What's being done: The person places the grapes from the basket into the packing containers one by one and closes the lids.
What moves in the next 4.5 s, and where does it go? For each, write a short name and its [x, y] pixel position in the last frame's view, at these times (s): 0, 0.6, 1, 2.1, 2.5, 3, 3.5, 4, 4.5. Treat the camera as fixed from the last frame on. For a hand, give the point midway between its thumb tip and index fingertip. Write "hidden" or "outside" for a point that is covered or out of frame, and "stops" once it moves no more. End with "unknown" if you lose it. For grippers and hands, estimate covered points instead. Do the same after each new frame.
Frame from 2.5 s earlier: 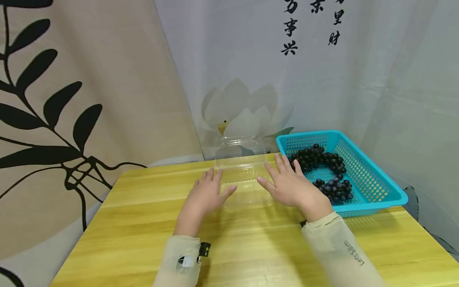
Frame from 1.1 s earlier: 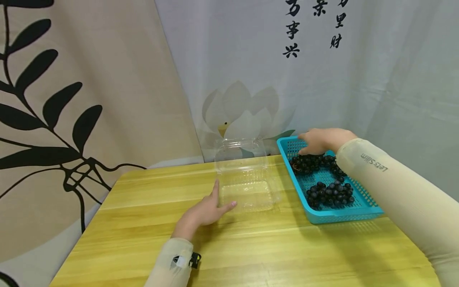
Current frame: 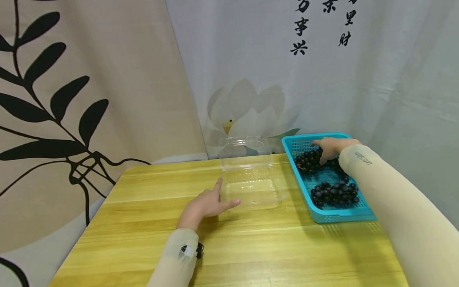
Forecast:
large bunch of black grapes: [316, 161] [309, 161] [310, 160] [309, 163] [309, 163] [314, 160] [320, 152] [324, 145] [328, 141]
right hand: [311, 154] [308, 156] [308, 156] [308, 158] [308, 158] [309, 154] [313, 141] [317, 132] [320, 126]

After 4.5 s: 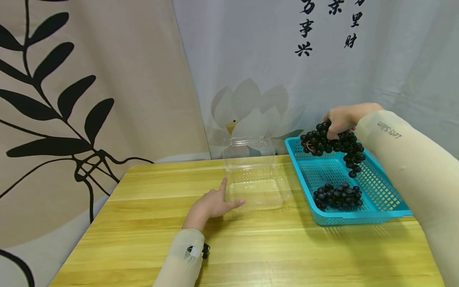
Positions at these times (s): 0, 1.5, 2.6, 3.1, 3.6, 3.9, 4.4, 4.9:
large bunch of black grapes: [332, 143] [302, 139] [266, 161] [262, 171] [258, 179] [258, 180] [252, 183] [248, 184]
right hand: [324, 127] [291, 124] [260, 150] [255, 162] [251, 171] [251, 172] [250, 177] [247, 180]

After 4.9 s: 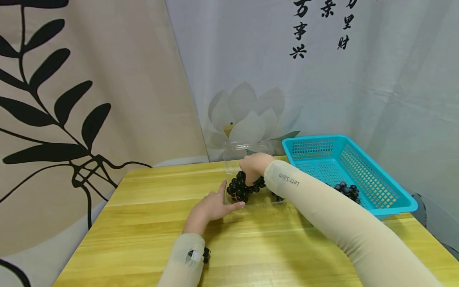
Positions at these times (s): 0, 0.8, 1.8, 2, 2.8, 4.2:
right hand: [245, 181] [245, 186] [243, 185] [243, 180] [280, 165] [319, 191]

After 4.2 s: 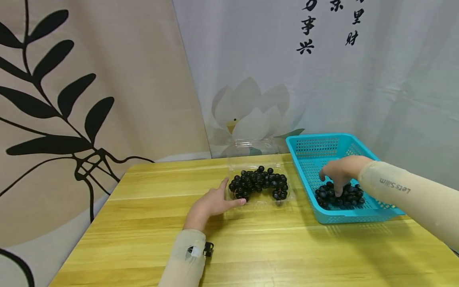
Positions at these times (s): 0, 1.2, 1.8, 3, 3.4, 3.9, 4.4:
small bunch of dark purple grapes: [340, 196] [342, 198] [343, 199] [340, 180] [338, 169] [330, 156] [315, 153]
right hand: [324, 190] [330, 192] [328, 194] [328, 171] [323, 159] [310, 147] [292, 146]

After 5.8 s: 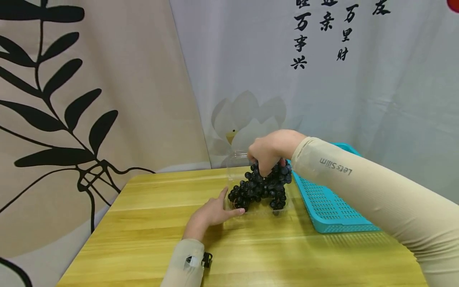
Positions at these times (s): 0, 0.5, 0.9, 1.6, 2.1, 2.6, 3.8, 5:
small bunch of dark purple grapes: [270, 177] [264, 187] [260, 192] [258, 202] [252, 204] hidden [247, 198] [247, 200]
right hand: [259, 168] [247, 179] [242, 184] [245, 193] [241, 195] [235, 197] [242, 192] [244, 205]

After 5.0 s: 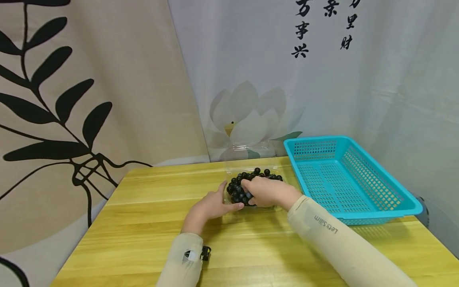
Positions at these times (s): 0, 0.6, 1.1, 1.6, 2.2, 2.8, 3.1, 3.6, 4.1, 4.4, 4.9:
left hand: [231, 191] [230, 191] [231, 191] [231, 191] [229, 192] [224, 183] [210, 160] [204, 156] [209, 164] [209, 171] [214, 182]
right hand: [243, 200] [241, 196] [237, 197] [235, 199] [234, 197] [265, 169] [267, 170] [266, 171] [287, 161] [283, 164] [277, 181]

